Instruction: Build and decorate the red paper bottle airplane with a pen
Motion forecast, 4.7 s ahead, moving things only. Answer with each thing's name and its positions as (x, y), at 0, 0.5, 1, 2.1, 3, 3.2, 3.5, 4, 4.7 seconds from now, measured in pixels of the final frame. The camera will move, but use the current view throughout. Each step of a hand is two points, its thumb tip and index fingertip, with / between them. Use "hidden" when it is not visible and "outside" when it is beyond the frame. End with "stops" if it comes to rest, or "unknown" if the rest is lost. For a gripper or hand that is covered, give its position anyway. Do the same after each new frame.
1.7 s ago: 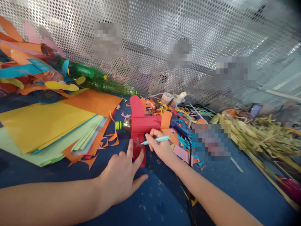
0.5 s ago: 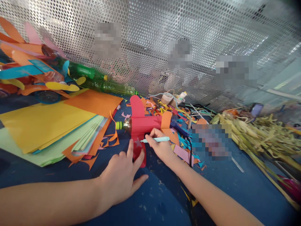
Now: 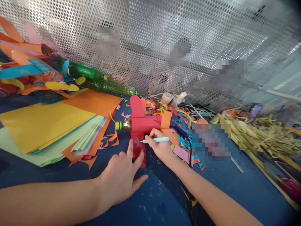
light blue pen: (155, 140) (155, 140) (156, 140) (156, 140) (156, 140) (156, 140) (176, 139) (188, 122) (163, 141)
left hand: (144, 174)/(142, 152) (145, 173)/(142, 152) (144, 174)/(142, 152) (144, 174)/(142, 152) (144, 174)/(142, 152) (144, 174)/(142, 152) (143, 172)/(143, 151) (145, 175)/(144, 160) (150, 191)/(146, 186)
right hand: (145, 136)/(151, 142) (145, 136)/(151, 141) (145, 135)/(151, 141) (146, 135)/(152, 141) (146, 136)/(152, 141) (148, 135)/(153, 141) (171, 125)/(167, 132) (176, 116)/(177, 120) (162, 135)/(158, 136)

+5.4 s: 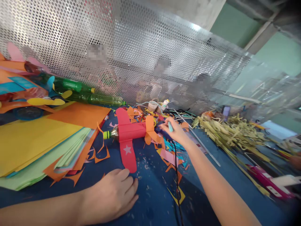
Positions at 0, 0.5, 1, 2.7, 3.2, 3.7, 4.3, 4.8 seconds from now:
light blue pen: (170, 127) (163, 130) (159, 135) (156, 135) (156, 135) (157, 136) (169, 131) (160, 135)
left hand: (138, 197)/(141, 183) (138, 196)/(140, 183) (138, 197)/(138, 186) (157, 223)/(168, 219) (145, 127)/(150, 147) (139, 141)/(139, 129) (136, 136)/(140, 129) (138, 136)/(139, 132)
right hand: (162, 126)/(166, 125) (155, 131)/(158, 129) (150, 142)/(151, 130) (146, 142)/(151, 131) (147, 140)/(153, 131) (148, 145)/(148, 130) (159, 127)/(160, 130) (150, 129)/(154, 133)

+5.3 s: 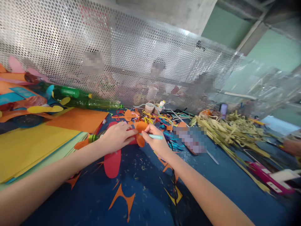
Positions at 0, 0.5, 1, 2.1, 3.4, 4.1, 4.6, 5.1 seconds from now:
right hand: (142, 132)/(147, 135) (146, 130)/(150, 133) (145, 132)/(150, 135) (146, 132)/(150, 134) (143, 133)/(147, 135) (147, 128)/(152, 133) (146, 130)/(151, 135) (145, 129)/(150, 135)

